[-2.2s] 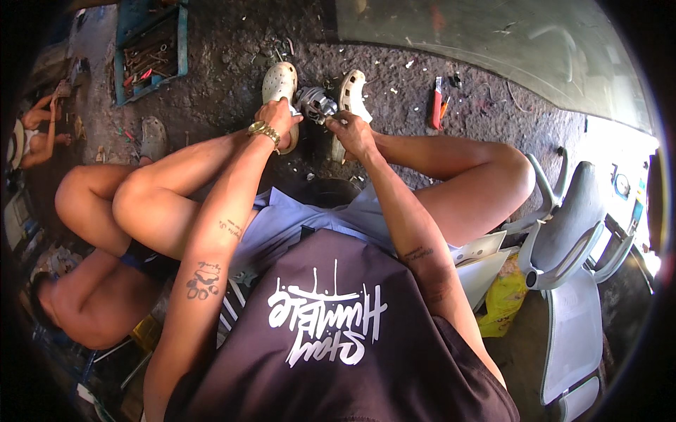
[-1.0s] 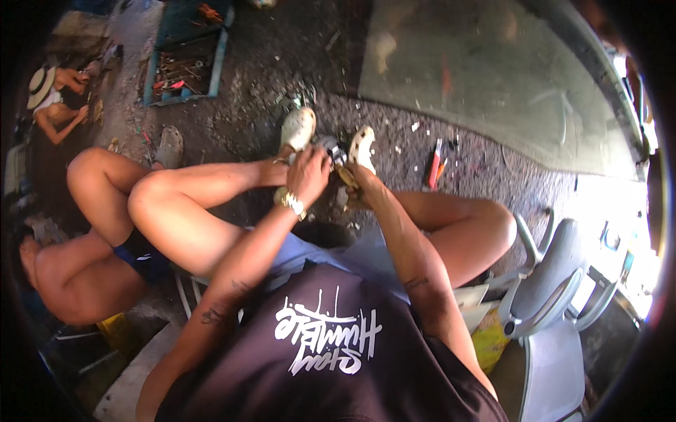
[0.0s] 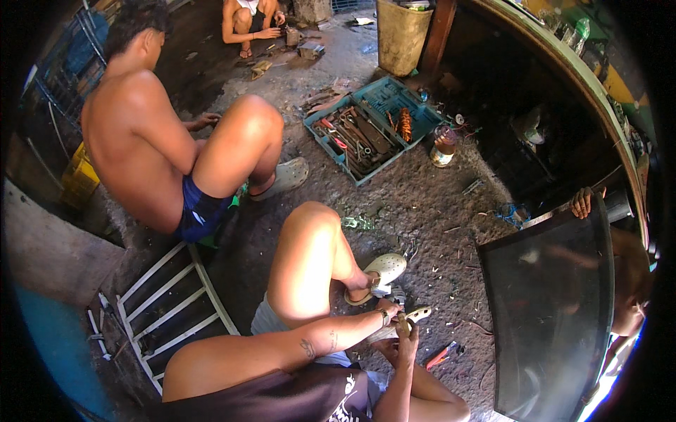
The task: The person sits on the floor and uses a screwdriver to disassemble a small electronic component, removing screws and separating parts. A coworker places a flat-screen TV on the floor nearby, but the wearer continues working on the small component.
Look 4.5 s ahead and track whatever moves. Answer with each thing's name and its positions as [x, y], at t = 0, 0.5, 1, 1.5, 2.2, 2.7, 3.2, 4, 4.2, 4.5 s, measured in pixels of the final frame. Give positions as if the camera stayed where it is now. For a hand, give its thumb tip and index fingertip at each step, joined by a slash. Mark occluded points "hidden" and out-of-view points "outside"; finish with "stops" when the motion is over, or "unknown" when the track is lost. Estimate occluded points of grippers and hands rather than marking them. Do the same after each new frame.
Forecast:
wooden-handled screwdriver: [402, 323] [404, 325] [403, 325] [393, 323] [394, 324] [395, 327] [387, 346] [376, 344] stops
left hand: [407, 305]/[402, 311] [407, 304]/[404, 309] [406, 304]/[403, 309] [394, 306]/[394, 309] [395, 304]/[394, 305] [393, 304]/[394, 305] [394, 323]/[392, 325] [383, 323]/[376, 325] stops
right hand: [402, 327]/[407, 321] [408, 328]/[407, 326] [407, 326]/[404, 327] [394, 330]/[400, 324] [400, 329]/[399, 325] [400, 329]/[400, 325] [408, 321]/[412, 320] [390, 302]/[398, 302] [393, 309]/[402, 308] [411, 276]/[417, 273]

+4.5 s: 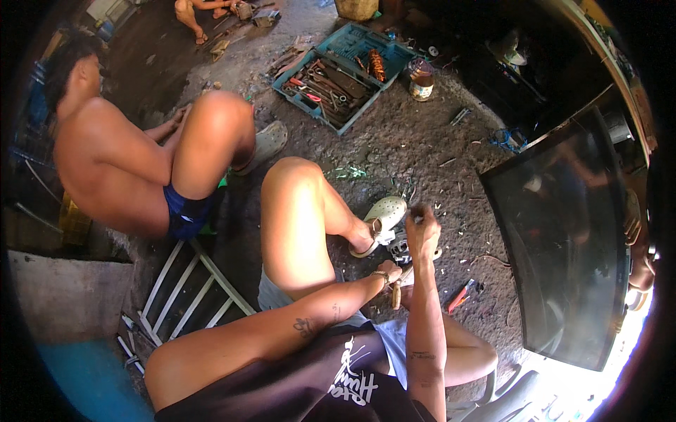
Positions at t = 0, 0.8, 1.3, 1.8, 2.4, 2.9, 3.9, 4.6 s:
wooden-handled screwdriver: [396, 294] [373, 288] [378, 286] [397, 270] [391, 269] [394, 270] [418, 254] [538, 157]
black flat-screen TV: [560, 237] [560, 237] [560, 237] [560, 237] [560, 237] [560, 237] [605, 229] [618, 298]
left hand: [396, 270]/[391, 273] [392, 265]/[386, 264] [400, 266]/[396, 260] [409, 245]/[410, 243] [403, 244]/[405, 241] [406, 244]/[407, 242] [444, 223]/[435, 231] [587, 135]/[568, 120]
right hand: [412, 216]/[417, 212] [480, 281]/[482, 279] [434, 284]/[436, 284] [452, 277]/[453, 279] [452, 293]/[448, 296] [476, 269]/[483, 266] [593, 169]/[610, 170] [576, 186]/[597, 187]

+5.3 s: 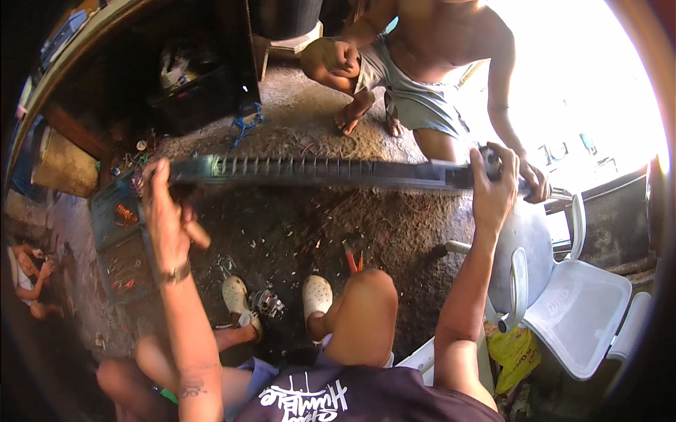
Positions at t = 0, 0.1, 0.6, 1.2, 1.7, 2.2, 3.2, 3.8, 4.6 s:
wooden-handled screwdriver: [193, 229] [193, 239] [167, 276] [197, 253] [225, 282] [223, 280] hidden hidden [215, 229]
black flat-screen TV: [343, 174] [340, 191] [337, 241] [331, 263] [376, 226] [345, 212] [362, 143] [356, 172] [373, 176]
left hand: [164, 163]/[173, 165] [157, 186]/[170, 190] [165, 285]/[171, 272] [211, 265]/[198, 303] [179, 243]/[187, 237] [171, 229]/[182, 226] [189, 166]/[204, 162] [180, 153]/[197, 157] [175, 167]/[175, 153]
right hand: [476, 150]/[492, 143] [477, 158]/[490, 152] [501, 221]/[504, 214] [501, 224]/[502, 219] [403, 261]/[406, 261] [369, 259]/[372, 257] [399, 64]/[402, 51] [439, 220]/[441, 206] [391, 179]/[389, 154]

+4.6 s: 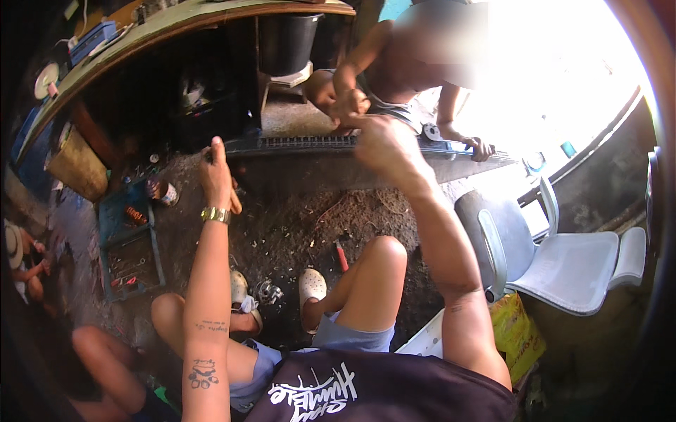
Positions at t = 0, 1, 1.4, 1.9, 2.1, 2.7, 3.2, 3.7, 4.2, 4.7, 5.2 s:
wooden-handled screwdriver: [233, 197] [238, 227] [212, 192] [208, 208] [212, 201] [211, 201] [242, 224] [239, 215] [233, 166] [274, 290] [280, 306]
black flat-screen TV: [354, 164] [342, 201] [336, 228] [317, 223] [329, 221] [339, 216] [357, 206] [344, 180] [354, 162] [347, 144] [347, 144]
left hand: [214, 139]/[209, 139] [208, 185]/[216, 190] [205, 187]/[222, 200] [198, 206]/[216, 213] [208, 196]/[222, 210] [204, 197]/[222, 206] [204, 193]/[220, 203] [209, 162]/[215, 170] [225, 102]/[233, 130] [237, 257]/[257, 258] [248, 284]/[267, 284]
right hand: [362, 141]/[359, 129] [402, 177]/[375, 165] [386, 189]/[371, 178] [334, 205]/[323, 179] [354, 160]/[352, 136] [408, 183]/[384, 180] [512, 167]/[504, 164] [507, 184]/[510, 173] [369, 280]/[364, 264] [286, 297]/[288, 285] [284, 311]/[287, 301]

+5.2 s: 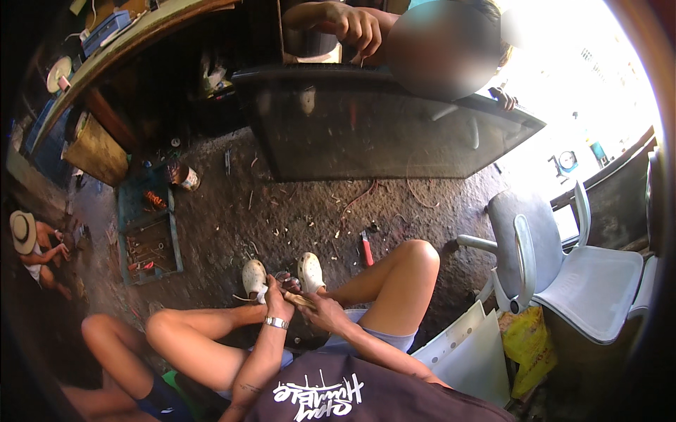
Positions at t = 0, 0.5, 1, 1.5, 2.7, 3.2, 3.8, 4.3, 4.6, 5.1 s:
small metal motor assembly: [287, 283] [287, 283] [287, 283] [287, 283] hidden [292, 270] [292, 273] [280, 274] [277, 282] [282, 280]
wooden-handled screwdriver: [297, 300] [295, 300] [299, 300] [306, 296] [324, 276] [320, 278] [329, 274] [314, 272] [315, 278] [314, 280]
left hand: [266, 275]/[286, 276] [267, 274]/[287, 276] [272, 274]/[293, 277] [288, 274]/[305, 280] [300, 273]/[288, 266] [298, 281]/[282, 269] [301, 284]/[288, 271] [275, 278]/[266, 266] [275, 292]/[264, 276] [288, 281]/[279, 266]
right hand: [301, 307]/[305, 296] [300, 309]/[305, 299] [299, 307]/[303, 294] [309, 298]/[311, 289] [320, 277]/[323, 274] [318, 279]/[324, 272] [323, 277]/[330, 267] [311, 274]/[315, 267] [314, 280]/[318, 273] [314, 282]/[317, 275]

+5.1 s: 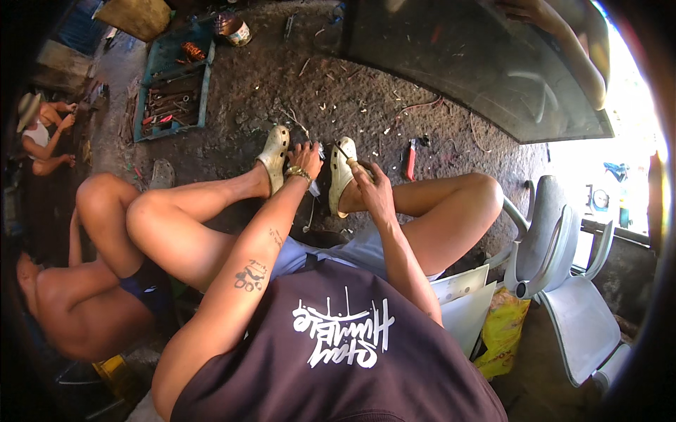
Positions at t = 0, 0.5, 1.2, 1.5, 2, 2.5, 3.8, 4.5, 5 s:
small metal motor assembly: [313, 158] [309, 174] [328, 175] [327, 176] [325, 173] [329, 174] [328, 180] [327, 178] [327, 171]
wooden-handled screwdriver: [356, 167] [359, 173] [362, 172] [355, 176] [350, 169] [348, 168] [345, 178] [349, 186] hidden
left hand: [318, 162]/[314, 143] [307, 175]/[318, 167] [324, 194]/[320, 171] [324, 205]/[321, 191] [335, 186]/[311, 166] [348, 185]/[311, 164] [347, 193]/[313, 170] [346, 190]/[310, 170] [340, 187]/[334, 166]
right hand: [356, 168]/[359, 163] [362, 178]/[364, 172] [362, 175]/[366, 173] [355, 178]/[358, 174] [349, 169]/[350, 167] [349, 169]/[347, 168] [340, 180]/[338, 178] [339, 189]/[340, 182] [338, 171]/[348, 163]

